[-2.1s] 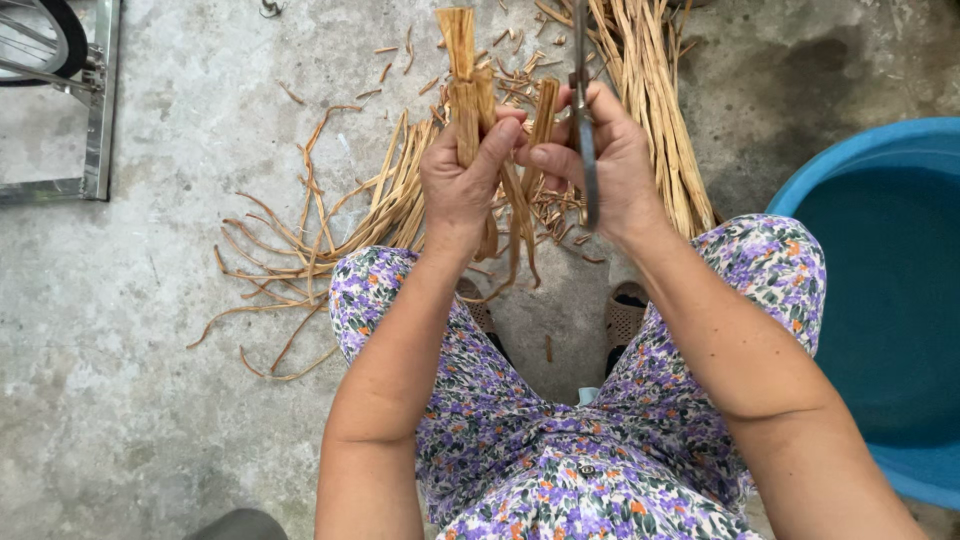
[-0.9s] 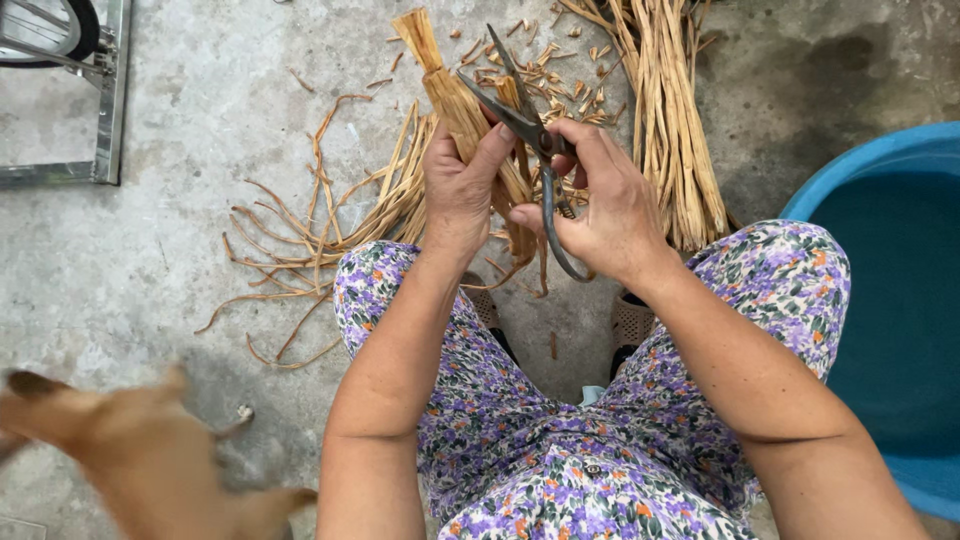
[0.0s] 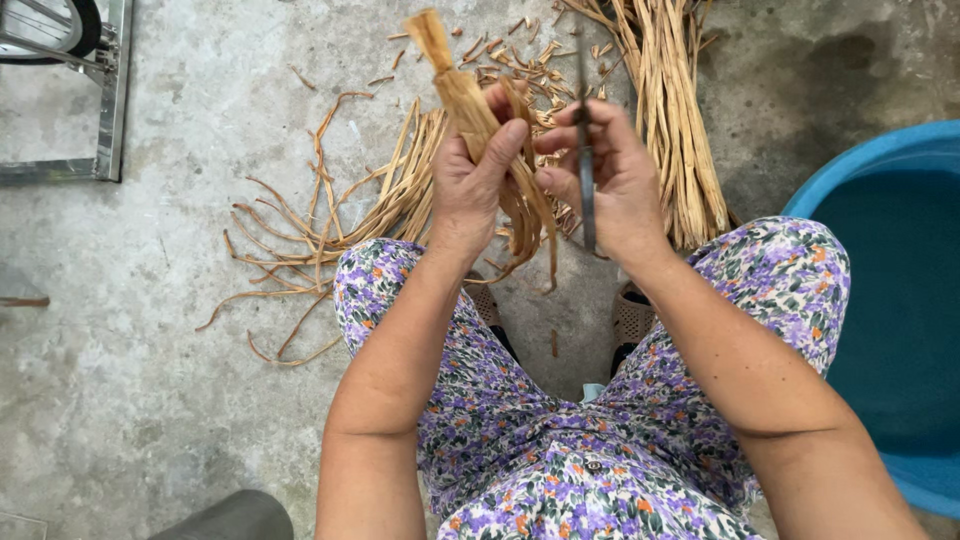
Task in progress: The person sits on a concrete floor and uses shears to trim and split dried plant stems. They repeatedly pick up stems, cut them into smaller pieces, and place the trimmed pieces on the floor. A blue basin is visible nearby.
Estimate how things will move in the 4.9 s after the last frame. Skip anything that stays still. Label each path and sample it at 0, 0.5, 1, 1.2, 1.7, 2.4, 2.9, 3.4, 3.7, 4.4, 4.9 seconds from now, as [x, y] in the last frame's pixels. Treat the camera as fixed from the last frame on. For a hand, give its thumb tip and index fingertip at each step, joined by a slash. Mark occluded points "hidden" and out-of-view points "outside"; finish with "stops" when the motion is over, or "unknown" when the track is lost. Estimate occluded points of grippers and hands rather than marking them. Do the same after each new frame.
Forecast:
dark metal shears: [583, 127] [598, 112] [595, 121] [640, 119] [602, 122] [545, 150] [538, 145] [546, 150] [584, 133] [596, 105] [604, 102]
small bunch of dried stems: [489, 143] [499, 144] [485, 142] [461, 142] [476, 153] [469, 151] [474, 152] [478, 149] [488, 151] [526, 156] [516, 162]
left hand: [512, 125]/[508, 91] [522, 132]/[527, 109] [507, 156]/[516, 97] [484, 131]/[484, 97] [513, 140]/[514, 122] [501, 131]/[488, 116] [494, 129]/[496, 125] [500, 126]/[500, 115] [506, 124]/[510, 111] [546, 163]/[555, 132] [531, 149]/[534, 132]
right hand: [534, 173]/[560, 118] [533, 164]/[566, 117] [540, 189]/[559, 140] [564, 195]/[579, 146] [543, 174]/[567, 129] [521, 203]/[546, 146] [510, 205]/[546, 138] [516, 194]/[540, 156] [529, 173]/[554, 137] [541, 145]/[564, 104] [549, 149]/[566, 103]

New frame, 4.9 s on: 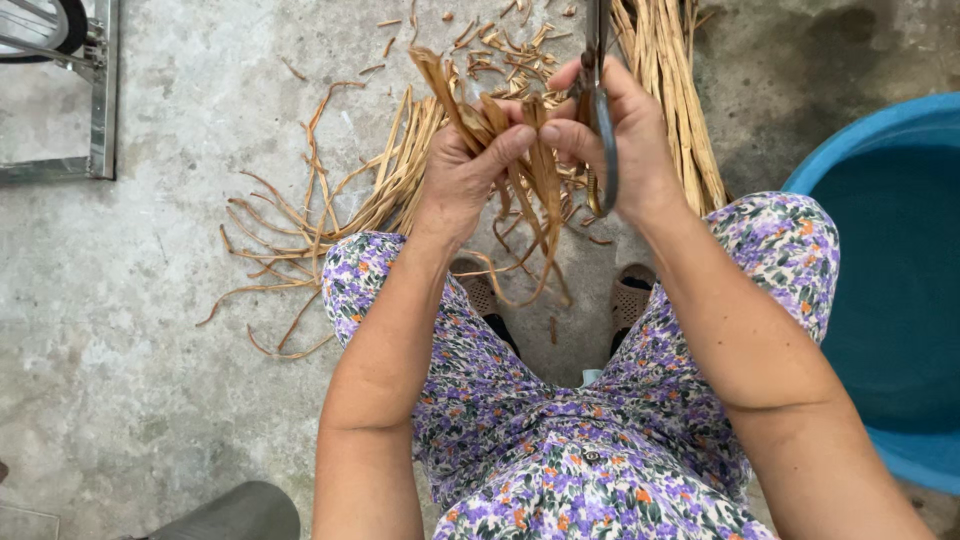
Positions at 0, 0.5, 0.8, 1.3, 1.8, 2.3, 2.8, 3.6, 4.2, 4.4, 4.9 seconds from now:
dark metal shears: [594, 83] [529, 123] [526, 124] [527, 124] [531, 130] [536, 111] [592, 81] [550, 110] [617, 82] [622, 81] [535, 125]
small bunch of dried stems: [507, 147] [473, 139] [473, 140] [480, 138] [482, 141] [493, 144] [543, 152] [493, 169] [502, 169] [500, 171] [474, 160]
left hand: [522, 132]/[525, 116] [478, 104]/[478, 105] [478, 104]/[481, 111] [481, 103]/[480, 99] [484, 102]/[485, 104] [506, 117]/[518, 119] [566, 161]/[556, 107] [531, 134]/[525, 122] [535, 137]/[536, 130] [530, 130]/[532, 121] [486, 107]/[477, 86]
right hand: [539, 133]/[556, 85] [506, 184]/[539, 114] [503, 185]/[535, 112] [499, 182]/[535, 117] [502, 172]/[526, 125] [514, 152]/[536, 103] [537, 120]/[568, 73] [522, 152]/[551, 103] [547, 123]/[591, 79] [554, 117]/[591, 72] [505, 182]/[530, 118]

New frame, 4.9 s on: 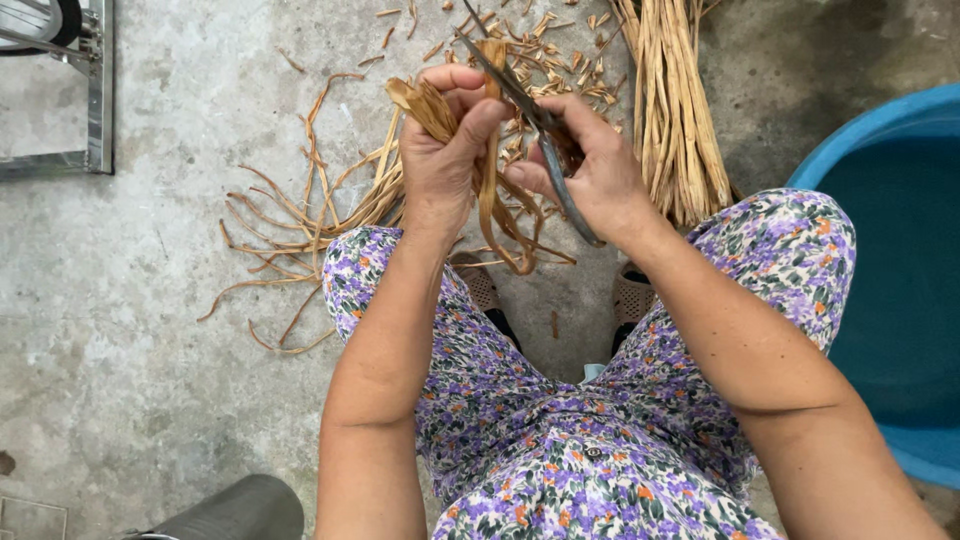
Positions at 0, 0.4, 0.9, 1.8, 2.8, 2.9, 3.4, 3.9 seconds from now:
dark metal shears: [537, 118] [526, 120] [531, 113] [521, 139] [488, 234] [490, 258] [522, 281] [615, 115]
small bunch of dried stems: [474, 154] [470, 157] [483, 151] [431, 146] [473, 166] [464, 161] [443, 152] [455, 110]
left hand: [486, 100]/[478, 79] [481, 100]/[483, 90] [494, 98]/[495, 89] [404, 95]/[410, 84] [446, 54]/[471, 55] [428, 31]/[451, 30] outside [461, 67]/[505, 89]
right hand: [506, 177]/[532, 111] [496, 186]/[530, 115] [492, 177]/[540, 104] [509, 150]/[500, 166] [511, 245]/[497, 209] [518, 268]/[501, 239] [555, 292]/[525, 266] [591, 179]/[614, 104]

